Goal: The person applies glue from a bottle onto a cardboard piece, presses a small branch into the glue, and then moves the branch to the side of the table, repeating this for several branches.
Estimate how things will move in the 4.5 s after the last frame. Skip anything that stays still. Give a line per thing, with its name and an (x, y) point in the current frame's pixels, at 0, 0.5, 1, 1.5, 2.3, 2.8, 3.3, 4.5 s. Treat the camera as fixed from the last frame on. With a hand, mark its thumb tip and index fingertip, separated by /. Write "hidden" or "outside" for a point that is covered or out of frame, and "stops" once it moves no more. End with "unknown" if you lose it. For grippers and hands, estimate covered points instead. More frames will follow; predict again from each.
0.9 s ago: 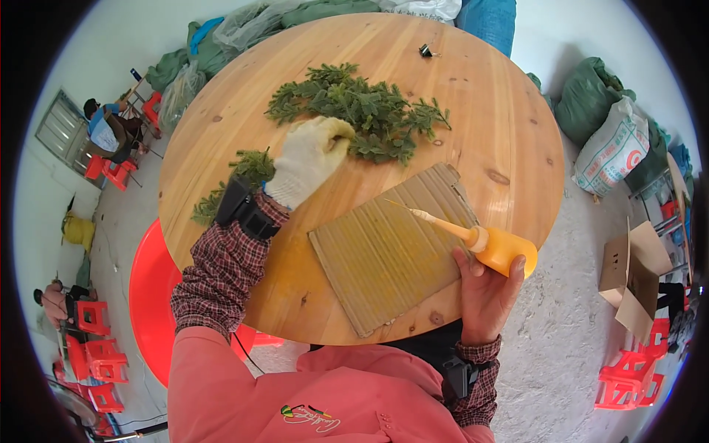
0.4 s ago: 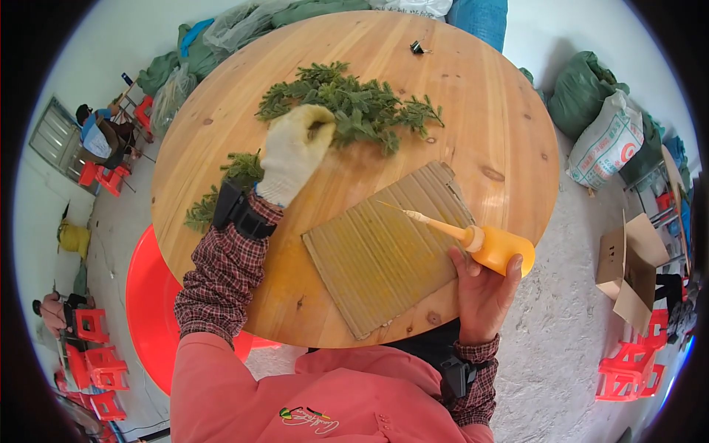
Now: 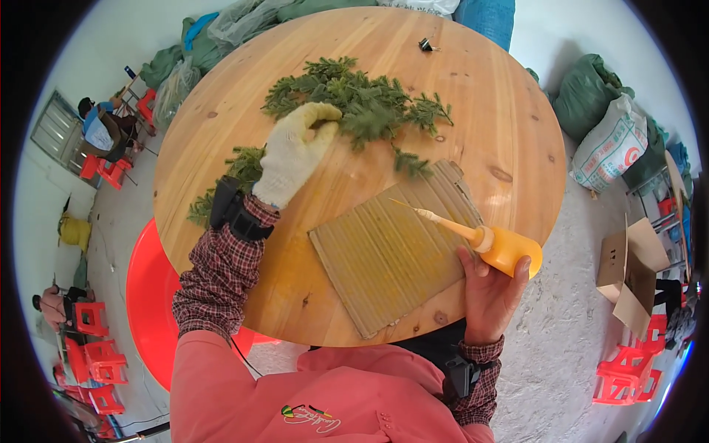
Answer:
orange glue bottle: (506, 250) (510, 249) (509, 259) (491, 318) (474, 321) (466, 319) (473, 328) (467, 324)
small green fir sprig: hidden (397, 216) (385, 235) (384, 234) (385, 233) hidden hidden (385, 232)
left hand: (329, 120)/(330, 111) (361, 209)/(366, 192) (363, 260)/(377, 241) (363, 266)/(378, 242) (363, 266)/(378, 243) unknown
right hand: (532, 259)/(509, 234) (537, 260)/(514, 234) (526, 277)/(513, 244) (476, 341)/(500, 289) (432, 341)/(492, 296) (424, 341)/(483, 288) (431, 346)/(490, 299) (429, 345)/(487, 296)

